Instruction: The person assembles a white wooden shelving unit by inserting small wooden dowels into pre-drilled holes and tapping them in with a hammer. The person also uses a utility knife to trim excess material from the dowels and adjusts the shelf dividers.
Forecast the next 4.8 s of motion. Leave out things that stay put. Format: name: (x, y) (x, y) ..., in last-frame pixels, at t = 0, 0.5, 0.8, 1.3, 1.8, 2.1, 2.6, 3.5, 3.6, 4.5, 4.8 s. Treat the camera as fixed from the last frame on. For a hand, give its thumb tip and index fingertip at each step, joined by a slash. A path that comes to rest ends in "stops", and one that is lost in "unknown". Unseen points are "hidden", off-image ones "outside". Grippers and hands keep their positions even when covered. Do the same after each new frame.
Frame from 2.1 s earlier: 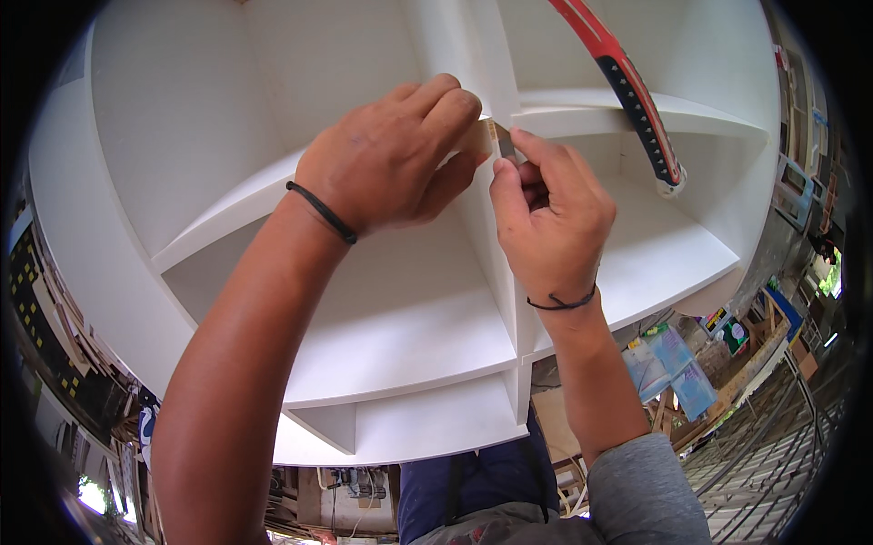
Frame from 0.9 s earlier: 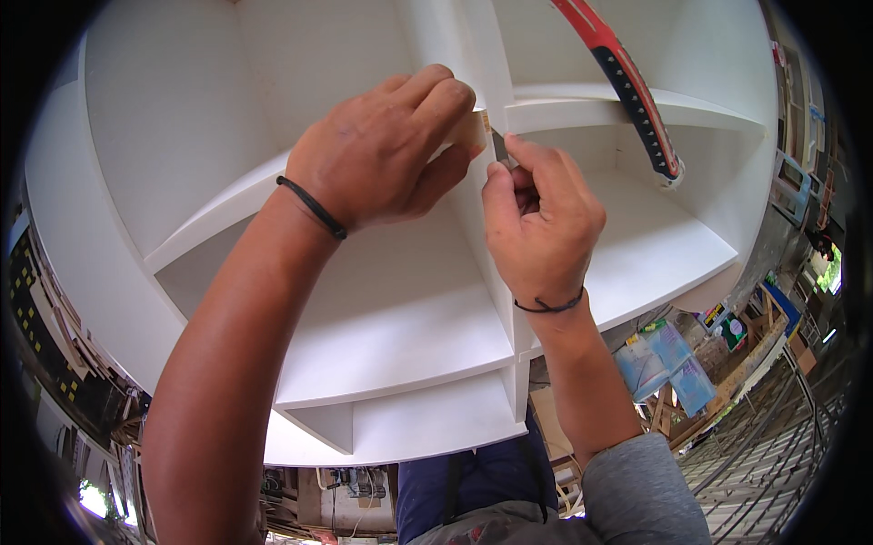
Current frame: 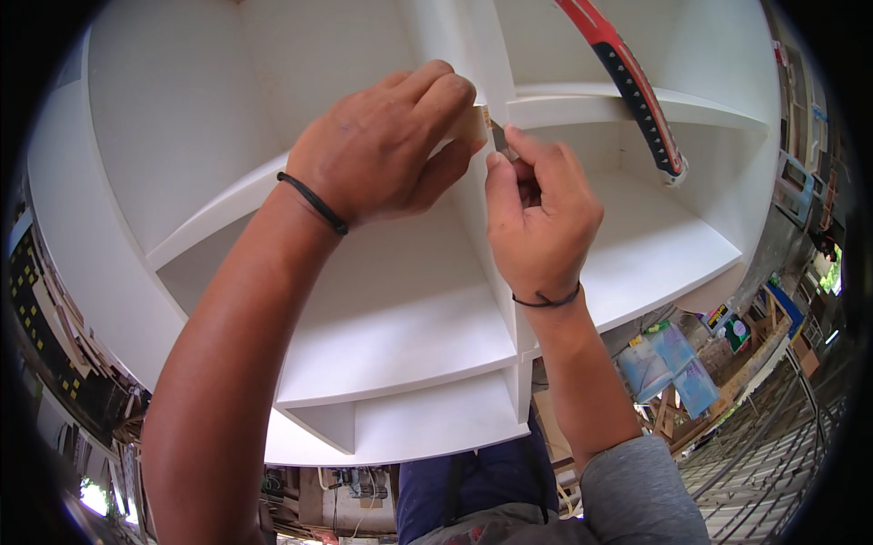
metal utility knife blade: (499, 139) (492, 139) (501, 134) (499, 134) (496, 133) (500, 129) (500, 132) (501, 126) (512, 180) (508, 148) (500, 143)
right hand: (498, 166)/(504, 135) (496, 162)/(497, 132) (504, 158)/(507, 129) (501, 159)/(506, 131) (499, 157)/(502, 128) (503, 147)/(506, 131) (499, 155)/(505, 126) (497, 144)/(504, 124) (497, 140)/(502, 118) (511, 172)/(516, 146) (501, 168)/(504, 139)

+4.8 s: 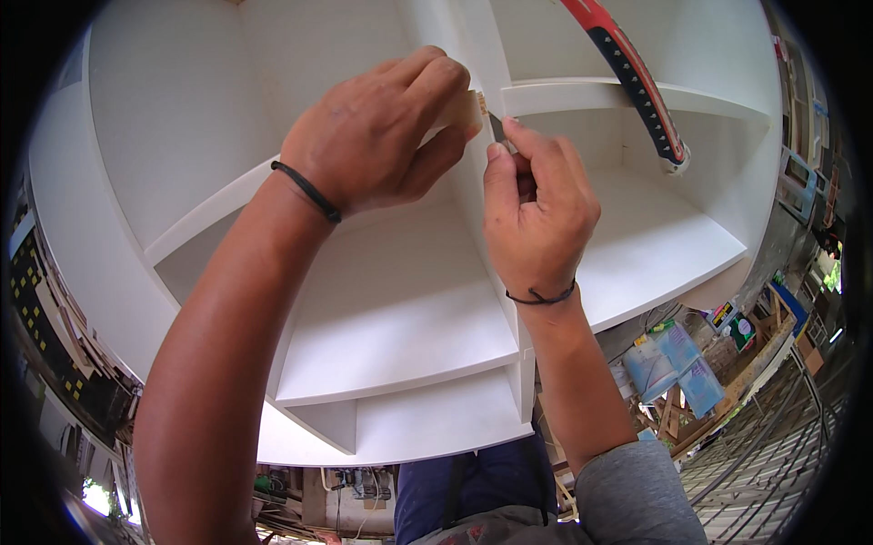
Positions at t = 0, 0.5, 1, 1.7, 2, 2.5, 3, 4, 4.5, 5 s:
metal utility knife blade: (498, 131) (502, 127) (500, 132) (497, 133) (496, 133) (508, 130) (505, 118) (531, 110) (521, 102) (501, 92)
right hand: (499, 156)/(502, 126) (500, 143)/(507, 120) (503, 156)/(505, 128) (499, 158)/(502, 128) (499, 160)/(500, 129) (517, 153)/(518, 126) (523, 137)/(515, 115) (544, 128)/(539, 108) (539, 111)/(533, 91) (524, 87)/(518, 79)

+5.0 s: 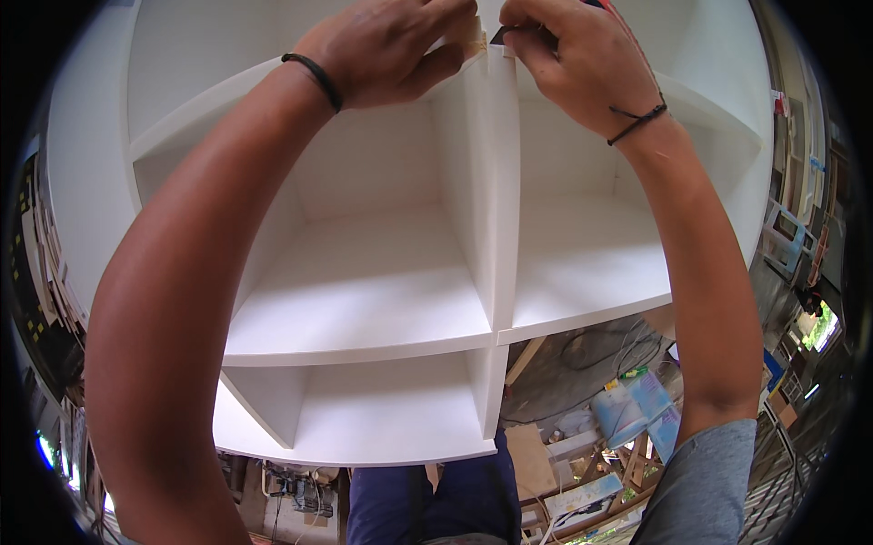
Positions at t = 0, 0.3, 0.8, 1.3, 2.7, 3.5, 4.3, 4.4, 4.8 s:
metal utility knife blade: (501, 37) (491, 38) (492, 38) (496, 32) (485, 78) (524, 72) (536, 55) (519, 43) (572, 58)
right hand: (522, 33)/(517, 27) (515, 34)/(510, 28) (512, 28)/(505, 26) (496, 39)/(504, 24) (494, 67)/(501, 66) (492, 71)/(496, 58) (506, 44)/(494, 32) (500, 36)/(484, 33) outside

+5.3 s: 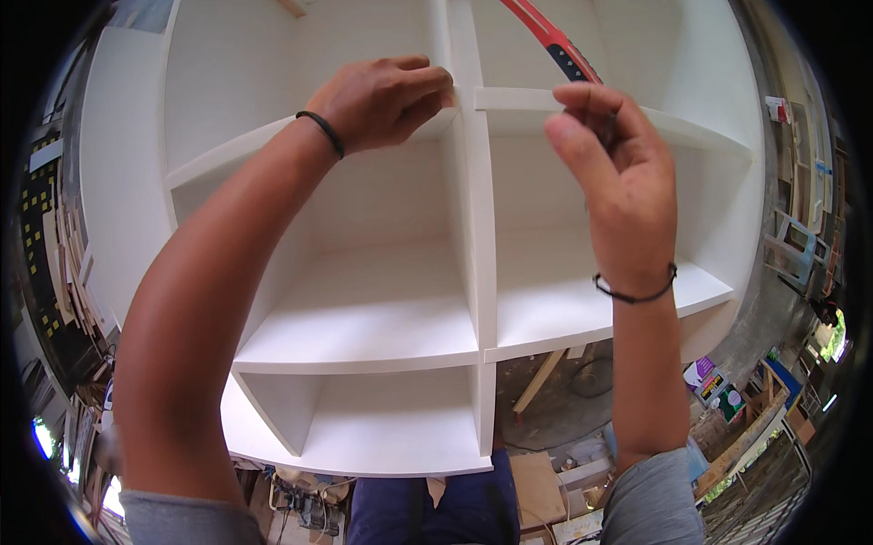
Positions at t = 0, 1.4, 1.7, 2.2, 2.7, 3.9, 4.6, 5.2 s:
claw hammer with red and black handle: (551, 38) (529, 0) (563, 177) (535, 171) (543, 176) (523, 160) (547, 160) (562, 174)
metal utility knife blade: (600, 129) (321, 260) (328, 270) stops
left hand: (437, 100)/(443, 90) (322, 279)/(328, 285) (328, 284)/(333, 286) (328, 283)/(333, 287) (330, 283)/(334, 287) (329, 285)/(332, 285) stops
right hand: (557, 116)/(559, 103) (568, 65)/(587, 57) (543, 241)/(550, 236) (536, 213)/(544, 220) (545, 224)/(550, 227) (533, 202)/(542, 214) (550, 203)/(560, 210) (559, 217)/(568, 221)

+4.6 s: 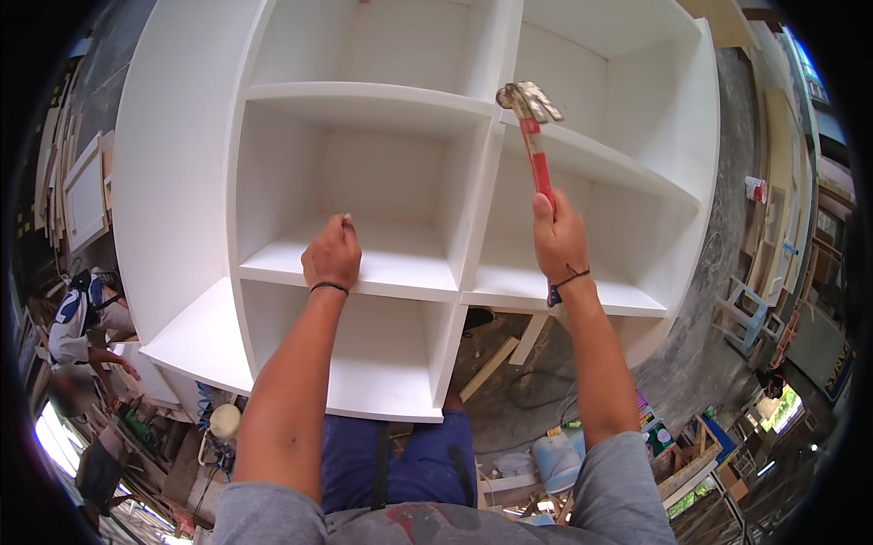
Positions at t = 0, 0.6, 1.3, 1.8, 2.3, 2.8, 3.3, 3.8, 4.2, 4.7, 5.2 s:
claw hammer with red and black handle: (539, 166) (546, 176) (605, 236) (526, 371) (493, 432) (439, 486) (449, 482) (485, 483) (490, 479) (495, 474) (521, 497)
metal utility knife blade: (345, 213) (346, 211) (339, 196) (332, 181) (456, 271) (491, 263) (443, 300) (497, 382) (535, 438) (623, 451) (652, 453)
left hand: (347, 219)/(346, 223) (346, 218)/(344, 222) (341, 213)/(339, 219) (333, 202)/(328, 208) (447, 274)/(448, 269) (478, 277)/(466, 271) (441, 322)/(437, 320) (394, 446)/(393, 445) (518, 452)/(517, 449) (614, 455)/(603, 455) (645, 459)/(640, 452)
right hand: (535, 193)/(538, 203) (539, 202)/(543, 212) (559, 274)/(560, 276) (500, 380)/(508, 372) (483, 442)/(486, 443) (433, 481)/(427, 485) (444, 479)/(439, 480) (485, 496)/(480, 493) (460, 495)/(455, 491) (491, 476)/(486, 471) (521, 495)/(511, 494)

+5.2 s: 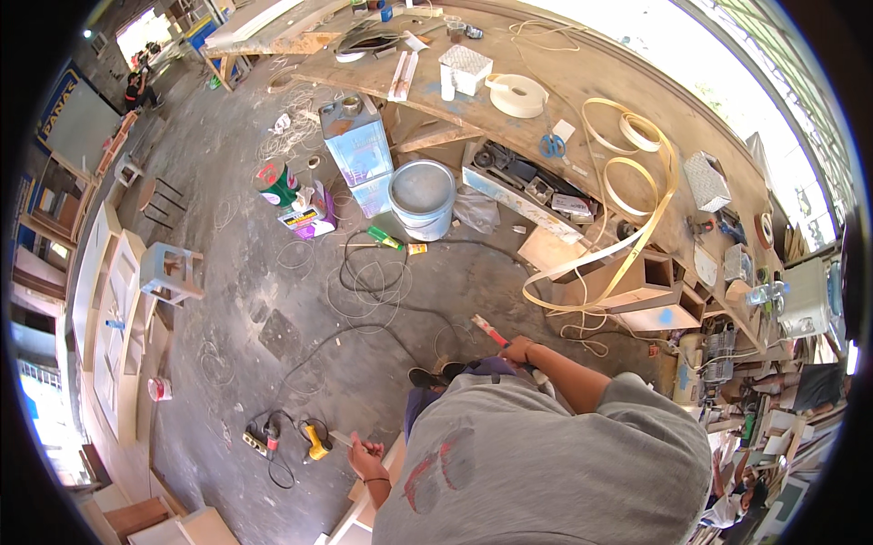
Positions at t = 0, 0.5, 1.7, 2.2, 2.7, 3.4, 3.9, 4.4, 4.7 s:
claw hammer with red and black handle: (498, 338) (521, 268) (366, 234) (240, 258) (181, 265) (186, 196) (192, 165) hidden hidden
metal utility knife blade: (342, 439) (311, 378) hidden (180, 261) (163, 253) (179, 187) (189, 157) (222, 179) (219, 166)
left hand: (351, 437)/(354, 432) (320, 383)/(326, 379) (296, 254)/(302, 244) (184, 264)/(187, 253) (166, 253)/(172, 253) (185, 211)/(189, 213) (190, 157)/(194, 160) (227, 172)/(230, 176) (221, 160)/(226, 161)
right hand: (498, 360)/(507, 361) (518, 299)/(526, 288) (376, 228)/(378, 220) (247, 254)/(247, 247) (225, 196)/(230, 194) (221, 132)/(226, 132) (268, 53)/(268, 54) (317, 24)/(321, 22) (260, 62)/(258, 57)

